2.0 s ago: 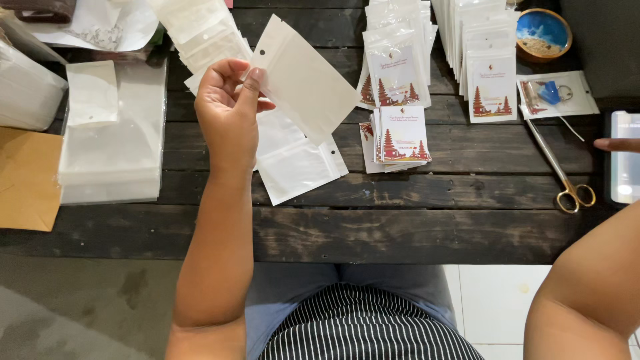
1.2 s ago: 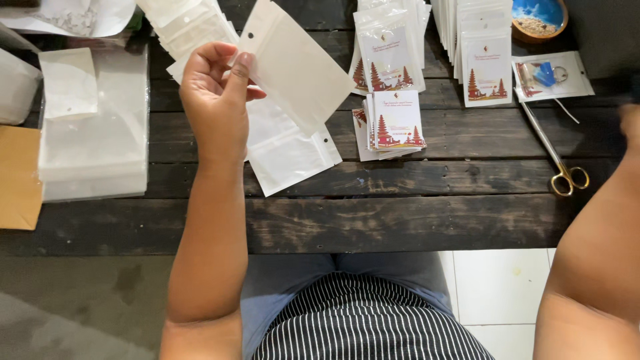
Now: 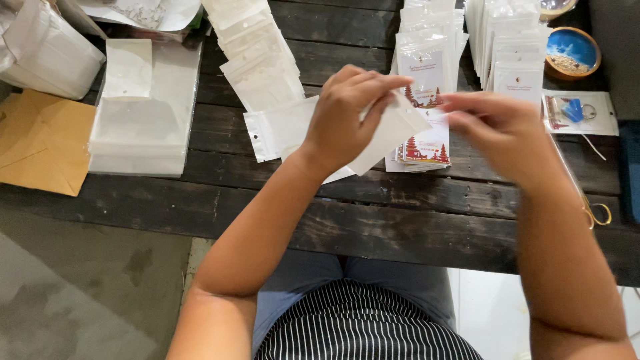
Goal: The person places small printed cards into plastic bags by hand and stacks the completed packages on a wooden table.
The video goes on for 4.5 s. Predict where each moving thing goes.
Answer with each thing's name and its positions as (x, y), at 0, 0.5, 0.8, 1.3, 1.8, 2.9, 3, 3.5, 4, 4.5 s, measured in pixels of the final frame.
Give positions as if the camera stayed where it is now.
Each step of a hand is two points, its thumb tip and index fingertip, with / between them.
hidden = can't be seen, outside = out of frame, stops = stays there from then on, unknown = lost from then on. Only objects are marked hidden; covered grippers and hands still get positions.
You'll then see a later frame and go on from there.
white plastic zip bag: (390, 130) (409, 104) (416, 111) (388, 99) (406, 113) (405, 138) (403, 137) (383, 105) (398, 110) (399, 122)
printed card with red temples: (428, 142) (428, 142) (428, 142) (428, 142) hidden hidden hidden (440, 133) (454, 86) (442, 104)
left hand: (391, 95)/(408, 80) (427, 109)/(401, 110) (424, 120)/(405, 125) (408, 116)/(394, 132) (411, 126)/(397, 140) (418, 157)/(430, 103) (422, 151)/(427, 101) (412, 120)/(389, 74) (419, 131)/(411, 95) (421, 134)/(417, 120)
right hand: (459, 116)/(450, 104) (421, 115)/(423, 118) (406, 127)/(420, 125) (411, 127)/(423, 128) (436, 116)/(439, 123) (414, 144)/(411, 130) (418, 140)/(414, 122) (432, 136)/(448, 110) (457, 104)/(472, 99) (423, 143)/(432, 94)

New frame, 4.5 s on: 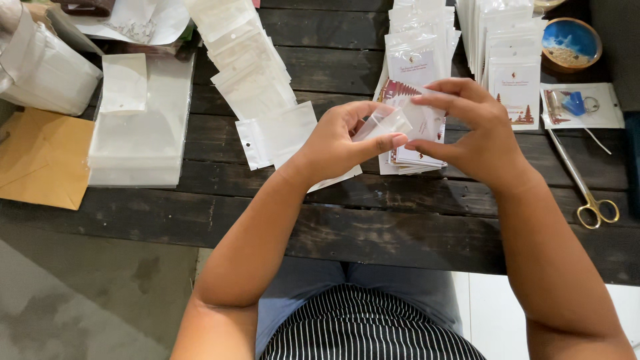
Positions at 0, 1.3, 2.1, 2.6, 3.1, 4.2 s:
white plastic zip bag: (382, 126) (371, 117) (380, 121) (383, 121) (387, 128) (471, 44)
printed card with red temples: (416, 108) (415, 113) (404, 113) (392, 116) (386, 130) (454, 45)
left hand: (403, 137)/(402, 123) (398, 143)/(384, 82) (403, 149)/(386, 88) (407, 146)/(384, 84) (408, 148)/(395, 93) (307, 144)/(271, 111)
right hand: (411, 144)/(417, 96) (428, 131)/(424, 104) (415, 141)/(424, 87) (409, 141)/(413, 96) (399, 146)/(396, 121) (483, 58)/(513, 22)

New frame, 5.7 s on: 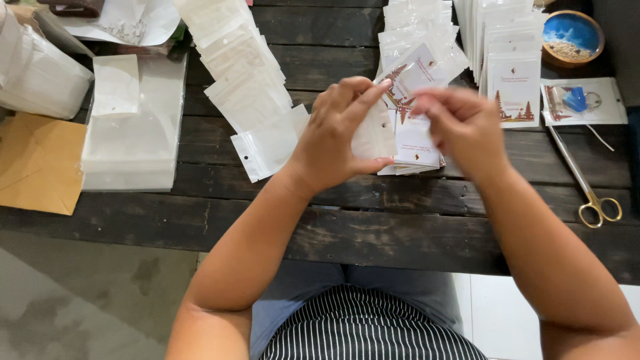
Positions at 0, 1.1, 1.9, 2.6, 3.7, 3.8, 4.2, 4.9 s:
white plastic zip bag: (370, 135) (402, 113) (403, 110) (368, 113) (394, 133) (393, 133) (392, 141) (372, 117)
left hand: (393, 162)/(386, 83) (404, 142)/(389, 139) (400, 147)/(393, 150) (392, 136)/(377, 152) (422, 158)/(403, 92) (421, 157)/(401, 92) (418, 161)/(405, 103) (402, 135)/(381, 87)
right hand: (423, 101)/(413, 101) (398, 135)/(405, 136) (396, 151)/(410, 146) (398, 141)/(412, 148) (411, 125)/(431, 129) (408, 126)/(423, 127) (414, 137)/(395, 132) (432, 116)/(435, 94)

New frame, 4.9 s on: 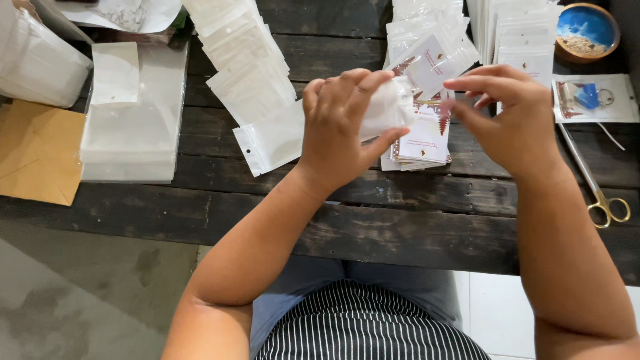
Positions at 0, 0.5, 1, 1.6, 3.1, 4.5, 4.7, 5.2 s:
white plastic zip bag: (380, 110) (376, 106) (379, 107) (399, 132) (376, 121) (371, 106) (375, 113) (378, 117)
printed card with red temples: (424, 135) (423, 128) (431, 112) (423, 92) (421, 81) (417, 103) (416, 109) (410, 108)
left hand: (409, 129)/(389, 79) (403, 126)/(379, 76) (405, 129)/(382, 78) (413, 150)/(414, 121) (388, 119)/(400, 91) (390, 139)/(379, 73) (391, 143)/(386, 80) (393, 145)/(393, 83)
right hand: (440, 110)/(444, 87) (426, 134)/(439, 101) (440, 111)/(451, 103) (432, 105)/(458, 88) (415, 117)/(427, 87) (424, 119)/(421, 90) (423, 120)/(418, 97) (416, 122)/(411, 95)

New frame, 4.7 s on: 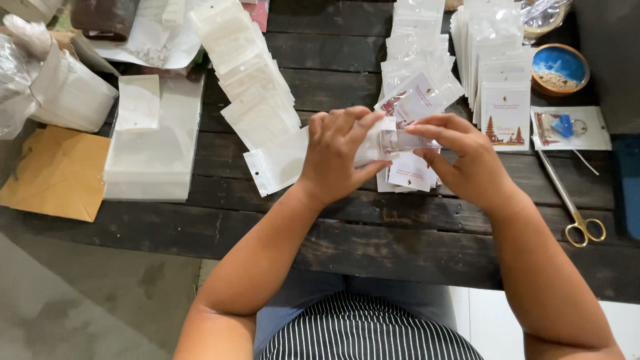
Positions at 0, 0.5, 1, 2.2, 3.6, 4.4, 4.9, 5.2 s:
white plastic zip bag: (372, 142) (373, 131) (375, 116) (375, 128) (430, 74) (415, 84) stops
white plastic zip bag: (277, 162) (277, 162) (277, 162) (277, 162) (277, 162) (277, 162) (288, 155) (300, 166)
printed card with red temples: (408, 141) (401, 128) (398, 117) (378, 138) (430, 83) (417, 91) stops
left hand: (386, 168)/(382, 114) (389, 171)/(388, 118) (396, 160)/(381, 107) (404, 174)/(397, 119) (375, 145)/(372, 120) (387, 155)/(372, 154) (327, 149)/(304, 118) (311, 155)/(307, 133)
right hand: (414, 150)/(409, 130) (408, 151)/(403, 128) (434, 131)/(433, 115) (415, 141)/(415, 178) (442, 100)/(465, 99) (446, 98)/(445, 101) (451, 100)/(452, 107) (451, 100)/(453, 107)

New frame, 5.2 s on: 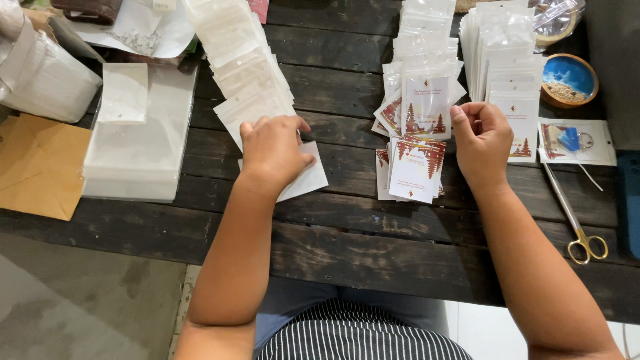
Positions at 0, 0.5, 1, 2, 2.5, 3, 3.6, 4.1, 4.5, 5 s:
white plastic zip bag: (298, 172) (340, 127) (393, 119) (391, 126) (384, 129) (390, 139) (401, 163) (397, 162) (389, 152) (391, 155)
printed card with red temples: (416, 171) (416, 171) (416, 171) (416, 171) (416, 171) (416, 171) (416, 171) (416, 171) (430, 159) (431, 147)
left hand: (310, 160)/(306, 137) (308, 94)/(306, 94) (351, 119)/(336, 121) (403, 166)/(387, 173) (404, 164)/(393, 168) (402, 170)/(387, 180) (418, 187)/(409, 132) (411, 185)/(401, 132) (409, 178)/(390, 125) (412, 186)/(391, 128)
right hand: (457, 110)/(458, 117) (445, 130)/(445, 120) (427, 143)/(424, 150) (401, 171)/(411, 171) (405, 168)/(412, 170) (413, 164)/(422, 172) (413, 160)/(415, 157) (420, 157)/(424, 148) (417, 171)/(429, 145) (427, 150)/(445, 137)

